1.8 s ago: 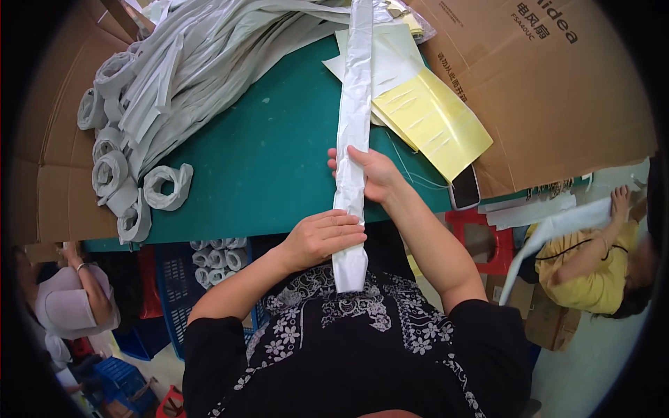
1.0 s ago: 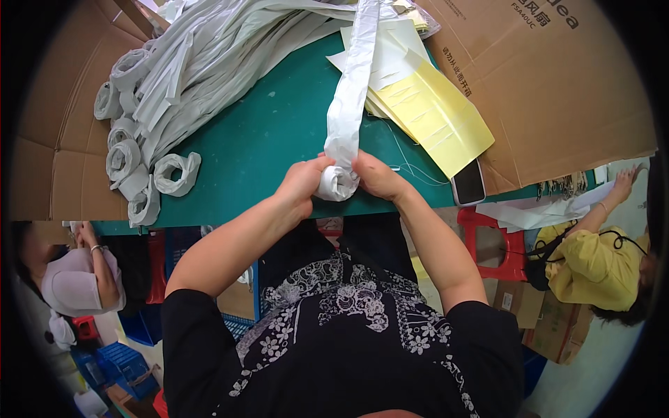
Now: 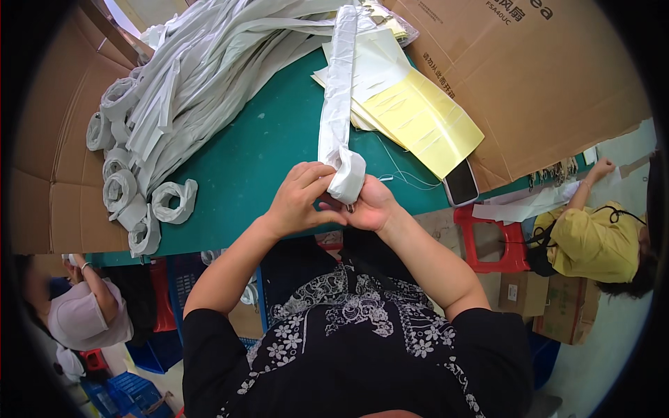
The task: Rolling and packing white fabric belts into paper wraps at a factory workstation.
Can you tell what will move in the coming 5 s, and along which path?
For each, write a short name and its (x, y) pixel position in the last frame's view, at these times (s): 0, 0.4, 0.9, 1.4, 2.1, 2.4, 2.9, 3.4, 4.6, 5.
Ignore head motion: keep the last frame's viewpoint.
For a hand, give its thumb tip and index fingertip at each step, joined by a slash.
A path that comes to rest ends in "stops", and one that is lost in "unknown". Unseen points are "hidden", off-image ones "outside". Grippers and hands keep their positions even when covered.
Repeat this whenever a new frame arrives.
white paper-wrapped belt: (340, 159) (340, 169) (333, 186) (334, 194) (346, 199) (336, 210) (343, 219) (325, 224) (379, 190) (397, 174)
left hand: (343, 221)/(337, 181) (343, 216)/(335, 179) (340, 231)/(335, 209) (336, 204)/(340, 211) (339, 242)/(341, 227) (332, 206)/(341, 210) (331, 247)/(336, 236) (320, 214)/(331, 214) (374, 205)/(380, 209) (380, 162)/(375, 180)
right hand: (344, 168)/(325, 168) (343, 172)/(325, 172) (337, 182)/(324, 175) (330, 218)/(316, 183) (351, 197)/(333, 170) (338, 214)/(322, 199) (329, 196)/(315, 197) (333, 216)/(307, 195) (385, 221)/(386, 201) (409, 186)/(404, 180)

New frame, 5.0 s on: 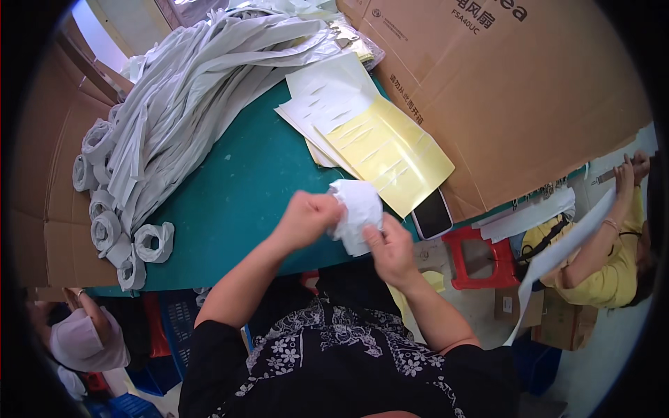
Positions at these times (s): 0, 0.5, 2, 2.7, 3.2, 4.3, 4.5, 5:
white paper-wrapped belt: (356, 215) (380, 132) (331, 162) (281, 225) (272, 222) (252, 232) (259, 236) (297, 288)
white adhesive paper strip: (348, 113) (360, 104) (298, 174) (267, 248) (269, 257) (254, 262) (274, 272) (282, 298)
left hand: (339, 204)/(336, 221) (348, 112)/(339, 109) (298, 181)/(299, 188) (280, 246)/(275, 250) (278, 259)/(278, 235) (270, 272)/(267, 262) (279, 278)/(282, 273) (282, 301)/(290, 286)
right hand: (367, 230)/(365, 220) (373, 159)/(378, 151) (342, 178)/(342, 159) (302, 227)/(296, 221) (288, 262)/(284, 250) (288, 258)/(276, 247) (293, 265)/(283, 250) (294, 282)/(300, 284)

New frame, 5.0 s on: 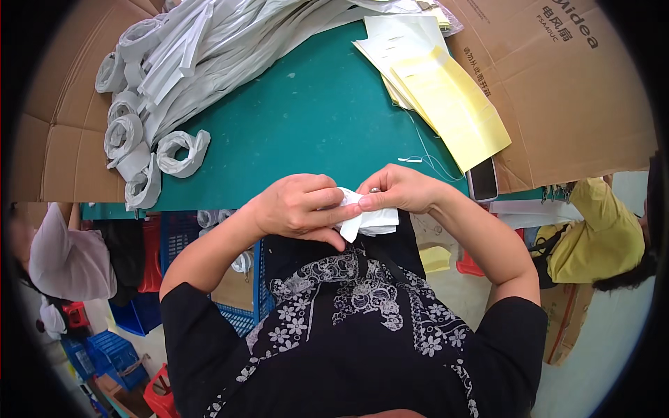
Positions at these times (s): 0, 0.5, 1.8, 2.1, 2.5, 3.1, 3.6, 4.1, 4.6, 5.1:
white paper-wrapped belt: (366, 214) (351, 196) (149, 132) (193, 134) stops
white paper-wrapped belt: hidden hidden hidden hidden hidden (350, 108) (389, 125) (382, 132) (374, 125) (367, 117)
bunch of white wrapped belts: hidden hidden (258, 38) (258, 38) (261, 42) (333, 88) (335, 104) stops
left hand: (341, 229)/(359, 211) (339, 206)/(341, 190) (168, 138)/(160, 126) (216, 96)/(202, 64) (234, 78)/(227, 54) (365, 73)/(330, 47) (361, 207)/(388, 199) (334, 220)/(343, 212) (330, 236)/(327, 227) (319, 225)/(321, 218)
right hand: (358, 210)/(358, 215) (346, 175)/(345, 193) (344, 126)/(341, 124) (344, 119)/(345, 121) (330, 110)/(331, 113) (343, 111)/(351, 100) (388, 144)/(369, 142) (392, 119)/(371, 117) (383, 111)/(365, 109) (385, 107)/(359, 109)

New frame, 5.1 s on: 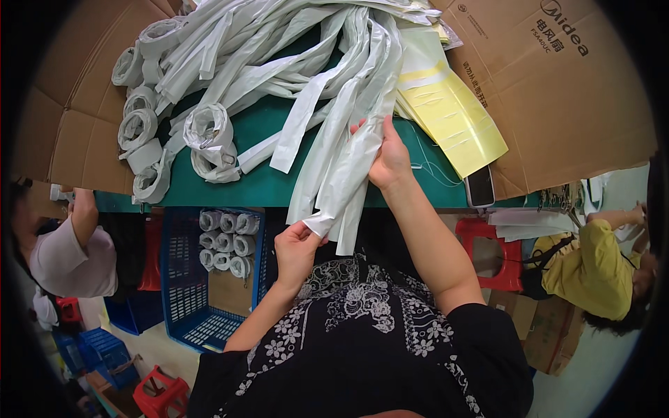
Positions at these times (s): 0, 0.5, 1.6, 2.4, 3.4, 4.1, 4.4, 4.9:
white paper-wrapped belt: (372, 125) (363, 129) (323, 111) (330, 70) (328, 74) (349, 67) (369, 80) (344, 131)
left hand: (323, 225)/(325, 220) (321, 266)/(324, 267) (157, 369)/(155, 378) (202, 231)/(223, 235) (197, 222)/(218, 230) (207, 212)/(226, 215) (263, 186)/(273, 186) (230, 275)/(238, 276)
right hand: (389, 117)/(365, 118) (380, 115)/(359, 118) (412, 23)/(402, 21) (404, 1)/(398, 3) (388, 9)/(386, 13) outside outside/(447, 0) (408, 62)/(385, 69)

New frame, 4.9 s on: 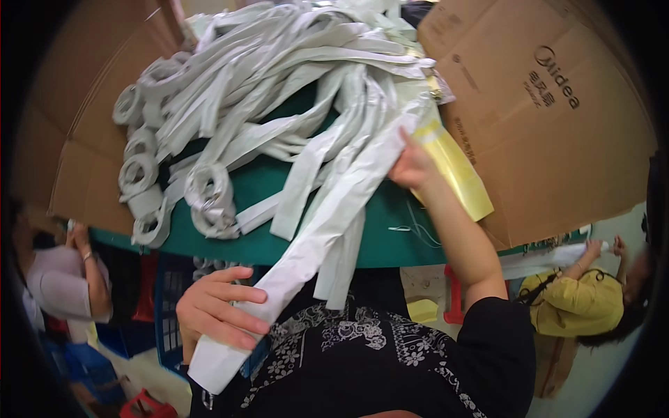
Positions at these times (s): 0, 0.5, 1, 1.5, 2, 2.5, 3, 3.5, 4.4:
white paper-wrapped belt: (340, 209) (378, 159) (388, 181) (387, 200) (375, 205) (381, 209) (394, 208) (386, 210) (399, 221)
left hand: (242, 341)/(249, 343) (366, 244)/(386, 242) (375, 271)/(390, 268) (382, 228)/(388, 233) (371, 222)/(376, 226) (362, 195)/(371, 213) (378, 242)/(391, 233) (392, 222)/(390, 229) (386, 259)/(392, 250)
right hand: (403, 125)/(380, 132) (440, 29)/(438, 45) (385, 189)/(371, 191) (391, 200)/(377, 193) (381, 210)/(369, 209) (389, 220)/(380, 220) (396, 220)/(384, 212) (391, 227)/(383, 211) (401, 225)/(393, 188)

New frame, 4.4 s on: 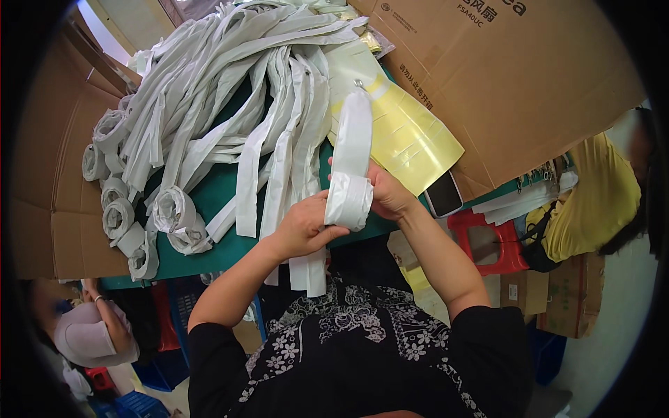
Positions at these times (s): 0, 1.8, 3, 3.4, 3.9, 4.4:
white paper-wrapped belt: (349, 188) (370, 198) (407, 112) (404, 112) (348, 167) (324, 190)
white adhesive paper strip: (374, 89) (374, 89) (380, 87) (309, 22) (323, 161) (308, 203)
left hand: (346, 232)/(349, 220) (369, 237)/(368, 211) (366, 101)/(356, 99) (287, 25)/(290, 27) (301, 170)/(311, 156) (307, 216)/(327, 194)
right hand: (351, 192)/(337, 155) (375, 224)/(372, 214) (401, 122)/(412, 125) (399, 122)/(409, 125) (355, 172)/(345, 170) (334, 202)/(332, 196)

